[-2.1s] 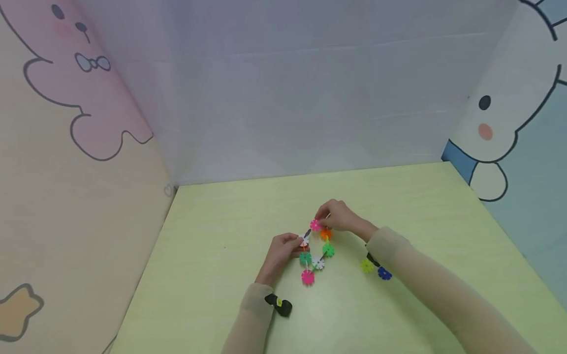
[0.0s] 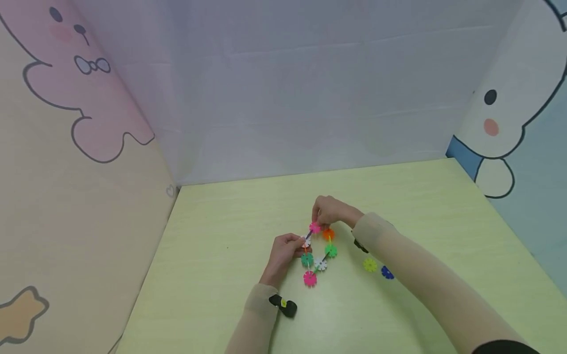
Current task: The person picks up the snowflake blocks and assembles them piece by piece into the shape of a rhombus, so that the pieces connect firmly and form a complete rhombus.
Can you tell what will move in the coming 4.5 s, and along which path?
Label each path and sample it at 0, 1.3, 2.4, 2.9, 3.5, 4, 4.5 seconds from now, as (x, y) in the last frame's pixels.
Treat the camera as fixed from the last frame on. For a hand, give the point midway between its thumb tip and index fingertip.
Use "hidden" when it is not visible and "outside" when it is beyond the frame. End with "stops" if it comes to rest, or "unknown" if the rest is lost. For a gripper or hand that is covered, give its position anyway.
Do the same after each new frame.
right hand: (314, 225) (310, 222) (367, 253) (369, 260) stops

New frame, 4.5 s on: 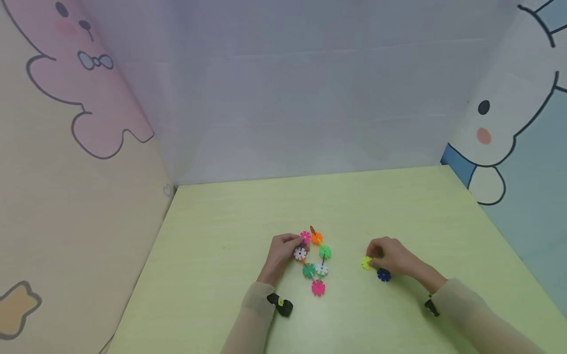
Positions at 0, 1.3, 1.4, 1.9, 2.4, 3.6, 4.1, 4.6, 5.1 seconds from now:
yellow snowflake block: (367, 263) (311, 225) (311, 226) (310, 228) (308, 230) (307, 231) stops
right hand: (367, 261) (311, 222) (311, 223) (310, 227) (307, 228) (306, 231) (307, 232) (303, 232) (314, 226)

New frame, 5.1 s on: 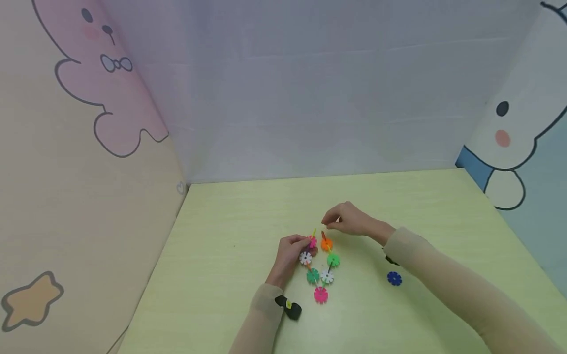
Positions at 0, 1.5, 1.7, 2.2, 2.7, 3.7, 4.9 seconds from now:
blue snowflake block: (394, 278) (395, 278) (395, 277) (395, 276) (392, 271) (342, 225) (321, 226)
right hand: (324, 227) (389, 278) (391, 277) (392, 278) (387, 272) (343, 223) (319, 222)

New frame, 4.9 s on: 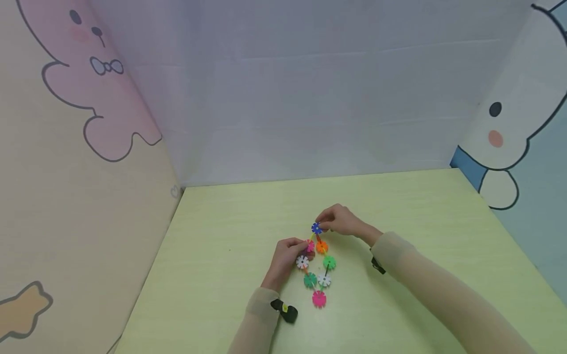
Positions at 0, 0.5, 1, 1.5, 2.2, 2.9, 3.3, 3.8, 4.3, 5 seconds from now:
blue snowflake block: (317, 228) (316, 230) (316, 231) (315, 231) (316, 232) (316, 233) (316, 233) (313, 235) (311, 234) (309, 237)
right hand: (316, 225) (314, 226) (314, 226) (314, 228) (316, 230) (315, 230) (314, 229) (311, 231) (308, 231) (316, 246)

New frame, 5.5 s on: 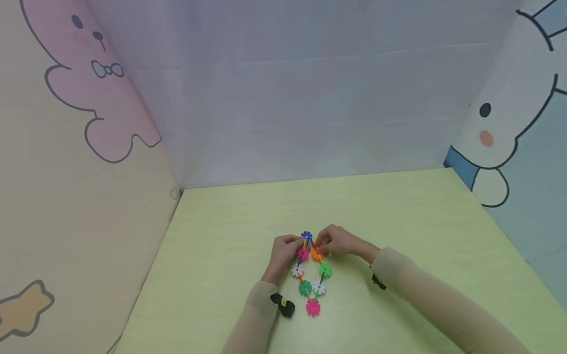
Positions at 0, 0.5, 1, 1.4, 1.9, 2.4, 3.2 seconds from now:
multicolored snowflake block assembly: (312, 278) (312, 278) (312, 278) (314, 278) (314, 280) (316, 278) (326, 259)
pink snowflake block: (303, 254) (303, 254) (305, 255) (305, 254) (305, 257) (306, 254) (317, 238)
yellow snowflake block: (305, 245) (305, 244) (307, 245) (307, 245) (308, 247) (309, 244) (319, 229)
blue snowflake block: (307, 237) (307, 236) (308, 237) (309, 237) (308, 239) (311, 236) (321, 222)
left hand: (303, 240) (303, 240) (304, 239) (304, 237) (304, 239) (306, 238) (316, 225)
right hand: (316, 250) (316, 251) (316, 250) (317, 249) (315, 249) (317, 247) (327, 232)

